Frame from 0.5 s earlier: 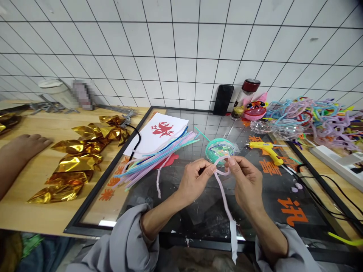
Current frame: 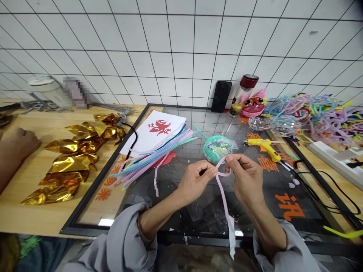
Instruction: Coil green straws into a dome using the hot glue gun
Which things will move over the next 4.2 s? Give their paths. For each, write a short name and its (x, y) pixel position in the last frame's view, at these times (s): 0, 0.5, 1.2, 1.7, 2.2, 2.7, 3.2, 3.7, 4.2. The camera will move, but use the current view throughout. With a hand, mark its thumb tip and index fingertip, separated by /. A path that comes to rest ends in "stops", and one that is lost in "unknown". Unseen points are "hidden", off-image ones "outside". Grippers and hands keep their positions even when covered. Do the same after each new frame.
pale pink pipe cleaner: (219, 173) (218, 171) (217, 172) (217, 172) (219, 175) (221, 176) (213, 165) stops
left hand: (218, 168)/(211, 180) (217, 166)/(209, 178) (216, 166)/(210, 178) (216, 166)/(209, 177) (220, 169)/(211, 181) (221, 171)/(213, 182) (211, 160)/(207, 171) stops
right hand: (227, 155)/(228, 166) (227, 157)/(225, 163) (223, 158)/(220, 166) (232, 152)/(224, 158) (222, 159)/(223, 159) (227, 159)/(226, 160) (223, 159)/(224, 167) (221, 160)/(223, 163) (222, 162)/(221, 162)

